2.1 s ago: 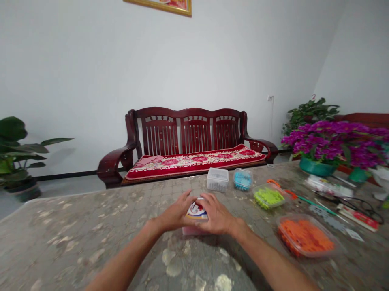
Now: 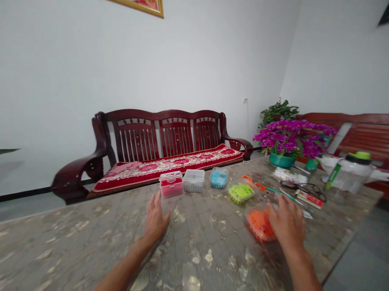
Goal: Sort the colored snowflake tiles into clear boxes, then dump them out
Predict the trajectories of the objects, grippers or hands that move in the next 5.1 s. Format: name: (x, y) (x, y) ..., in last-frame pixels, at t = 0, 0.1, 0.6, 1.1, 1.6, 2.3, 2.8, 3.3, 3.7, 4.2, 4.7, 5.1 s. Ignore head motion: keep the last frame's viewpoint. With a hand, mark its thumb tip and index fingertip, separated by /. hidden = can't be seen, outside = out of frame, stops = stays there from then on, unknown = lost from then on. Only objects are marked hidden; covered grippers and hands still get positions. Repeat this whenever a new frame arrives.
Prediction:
labeled clear box of pink tiles: (171, 185) (171, 185) (172, 183) (170, 185) (166, 191) (164, 234) (161, 235) (160, 230) (158, 231) (159, 215) (162, 208) (157, 203)
shallow clear plastic box: (263, 226) (263, 226) (250, 227) (255, 225) stops
clear plastic lid: (263, 220) (263, 220) (251, 221) (256, 221) stops
orange snowflake tiles: (261, 225) (261, 225) (249, 225) (255, 225) stops
left hand: (165, 209)/(160, 191) (164, 208)/(158, 190) (170, 189)/(173, 182) (168, 187)/(170, 182) (162, 195)/(166, 188) (164, 237)/(171, 218) (163, 232)/(171, 216) (165, 227)/(172, 213) (164, 229)/(171, 214) (160, 222)/(167, 206) (163, 216)/(165, 195) (175, 239)/(183, 230)
right hand: (270, 203)/(273, 194) (277, 207)/(283, 200) (259, 215)/(258, 208) (181, 194)/(178, 174) (178, 199)/(168, 182) (173, 238)/(169, 213) (168, 235)/(169, 212) (168, 230)/(169, 210) (168, 231)/(169, 210) (200, 226)/(195, 213) (200, 227)/(193, 217) (239, 207)/(236, 196)

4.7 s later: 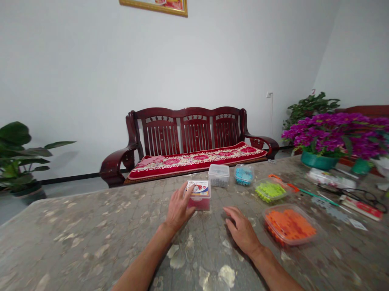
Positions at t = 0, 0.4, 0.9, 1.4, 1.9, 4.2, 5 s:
labeled clear box of pink tiles: (199, 195) (194, 188) stops
shallow clear plastic box: (290, 226) (290, 226) (277, 224) (220, 231) (205, 232) (202, 233) (186, 206)
clear plastic lid: (291, 221) (291, 221) (277, 219) (221, 226) (205, 227) (239, 204) (243, 205)
orange snowflake tiles: (290, 226) (290, 226) (275, 223) (221, 230) (205, 231) (203, 232) (186, 206)
left hand: (192, 204)/(194, 186) (205, 227)/(212, 220) (205, 204)/(208, 200) (216, 256)/(214, 212) (206, 247)/(199, 217) (193, 245)/(188, 204) (178, 222)/(183, 189)
right hand: (229, 220)/(221, 209) (274, 204)/(270, 193) (289, 217)/(288, 210) (240, 227)/(228, 215) (225, 240)/(216, 233) (255, 213)/(244, 202) (259, 210)/(250, 199)

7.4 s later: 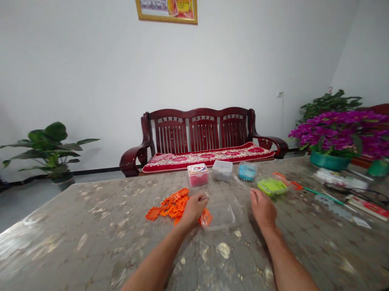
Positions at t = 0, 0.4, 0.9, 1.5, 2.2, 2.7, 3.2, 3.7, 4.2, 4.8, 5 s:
shallow clear plastic box: (219, 212) (225, 210) (231, 208) (229, 210) (224, 219) (296, 230) (323, 218) stops
clear plastic lid: (243, 185) (228, 196) (230, 201) (229, 204) (224, 212) (296, 223) (324, 213) stops
orange snowflake tiles: (174, 208) (174, 208) (174, 208) (174, 208) (174, 208) (173, 207) (163, 207) (164, 210) (159, 209) (156, 210) (156, 210)
shallow clear plastic box: (272, 188) (272, 188) (272, 188) (272, 188) (272, 188) (272, 188) (272, 188) (267, 190) (221, 206) (207, 210) (204, 212)
clear plastic lid: (273, 184) (273, 184) (273, 184) (273, 184) (273, 184) (273, 184) (273, 184) (267, 186) (222, 201) (207, 205) (204, 207)
lime green snowflake tiles: (272, 187) (272, 187) (272, 187) (272, 187) (272, 187) (272, 187) (272, 187) (264, 189) (221, 205) (207, 210) (204, 211)
left hand: (205, 200)/(206, 203) (207, 191)/(211, 197) (219, 198)/(215, 190) (223, 207)/(217, 195) (205, 203)/(207, 193) (199, 217)/(199, 205) (184, 222)/(182, 207) (201, 231)/(204, 213) (187, 213)/(189, 202) (203, 221)/(203, 201) (200, 224)/(201, 207)
right hand: (252, 192)/(249, 190) (248, 204)/(243, 202) (241, 196)/(238, 188) (236, 204)/(229, 192) (222, 219)/(218, 198) (275, 228)/(265, 211) (294, 204)/(293, 194) (265, 194)/(264, 195) (207, 207)/(207, 208) (226, 202)/(220, 195) (228, 213)/(217, 199)

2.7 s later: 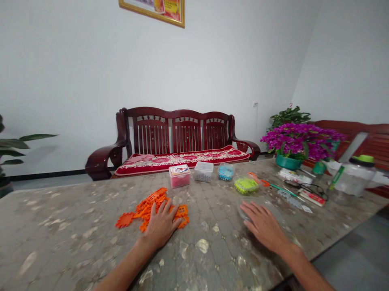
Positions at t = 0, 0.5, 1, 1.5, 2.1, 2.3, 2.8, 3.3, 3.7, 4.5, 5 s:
shallow clear plastic box: (261, 218) (279, 207) stops
clear plastic lid: (261, 213) (279, 203) stops
orange snowflake tiles: (152, 209) (140, 211) (141, 213) (134, 213) (129, 214) stops
shallow clear plastic box: (247, 186) (247, 186) (241, 188) (201, 205) (187, 210) (184, 212) (183, 212) (181, 213) (182, 213) stops
clear plastic lid: (247, 183) (247, 183) (242, 185) (202, 200) (187, 205) (184, 207) (183, 208) (182, 208) (183, 208) (210, 180) (232, 194)
lime green snowflake tiles: (246, 185) (246, 185) (239, 187) (201, 204) (187, 210) (184, 211) stops
left hand: (179, 219)/(180, 206) (163, 224)/(162, 210) (181, 232)/(184, 214) (167, 216)/(169, 204) (183, 222)/(184, 202) (180, 225)/(182, 208) (183, 225)/(184, 208) (183, 225)/(184, 209) (182, 222)/(183, 209) (174, 210)/(166, 195) (169, 209)/(167, 201)
right hand: (247, 221)/(240, 207) (263, 199)/(262, 191) (240, 192)/(239, 193) (187, 207)/(187, 208) (206, 201)/(200, 195) (208, 211)/(198, 199) (195, 226)/(188, 211) (195, 223)/(186, 214) (194, 217)/(187, 213) (224, 190)/(220, 184) (215, 202)/(214, 205)

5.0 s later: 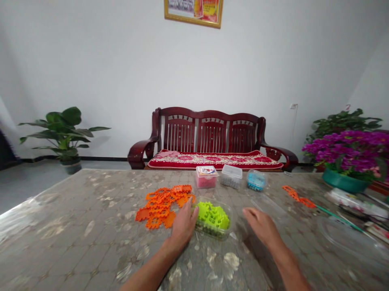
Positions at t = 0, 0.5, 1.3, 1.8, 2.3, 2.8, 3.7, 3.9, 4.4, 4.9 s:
shallow clear plastic box: (212, 220) (200, 197) (205, 187) (231, 223) (231, 223) (236, 227) (242, 235) stops
clear plastic lid: (267, 207) (267, 207) (267, 207) (267, 207) (269, 209) (266, 207) (265, 190) (257, 205) (246, 229) (243, 229)
lime green snowflake tiles: (212, 216) (199, 194) (196, 210) stops
left hand: (196, 209)/(194, 200) (190, 199)/(183, 186) (190, 200)/(185, 183) (220, 237)/(217, 207) (216, 237)/(219, 218) (217, 240)/(222, 224) (222, 238)/(222, 231) (222, 239)/(223, 229) (221, 240)/(221, 226) (231, 254)/(226, 206)
right hand: (247, 212)/(244, 216) (217, 204)/(214, 191) (227, 195)/(223, 184) (251, 209)/(245, 204) (275, 222)/(271, 222) (280, 225)/(270, 215) (291, 201)/(282, 196) (281, 212)/(272, 204) (273, 252)/(259, 244) (258, 240)/(254, 219)

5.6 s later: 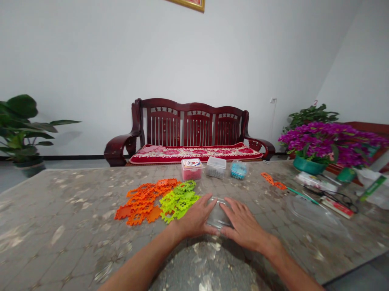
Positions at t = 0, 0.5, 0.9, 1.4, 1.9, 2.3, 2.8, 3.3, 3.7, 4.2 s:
orange snowflake tiles: (144, 201) (144, 201) (144, 201) (144, 201) (144, 201) (144, 201) (144, 201) (144, 201) (141, 203) (128, 206)
shallow clear plastic box: (219, 216) (219, 217) (225, 216) (234, 217) (233, 213) (278, 193) (317, 213) (322, 212) stops
clear plastic lid: (219, 210) (219, 212) (225, 211) (235, 213) (234, 208) (278, 188) (318, 207) (324, 207) stops
left hand: (220, 239)/(218, 201) (217, 237)/(218, 203) (215, 235)/(213, 203) (221, 234)/(219, 204) (215, 231)/(212, 204) (214, 235)/(219, 214) (218, 238)/(226, 232) (192, 212)/(186, 195) (176, 204)/(180, 200) (165, 187)/(165, 187)
right hand: (221, 230)/(220, 206) (220, 234)/(219, 205) (269, 203)/(267, 190) (297, 220)/(292, 209) (236, 230)/(230, 227) (279, 209)/(274, 203) (310, 213)/(306, 207) (237, 212)/(231, 205) (211, 205)/(209, 197) (198, 211)/(195, 199)

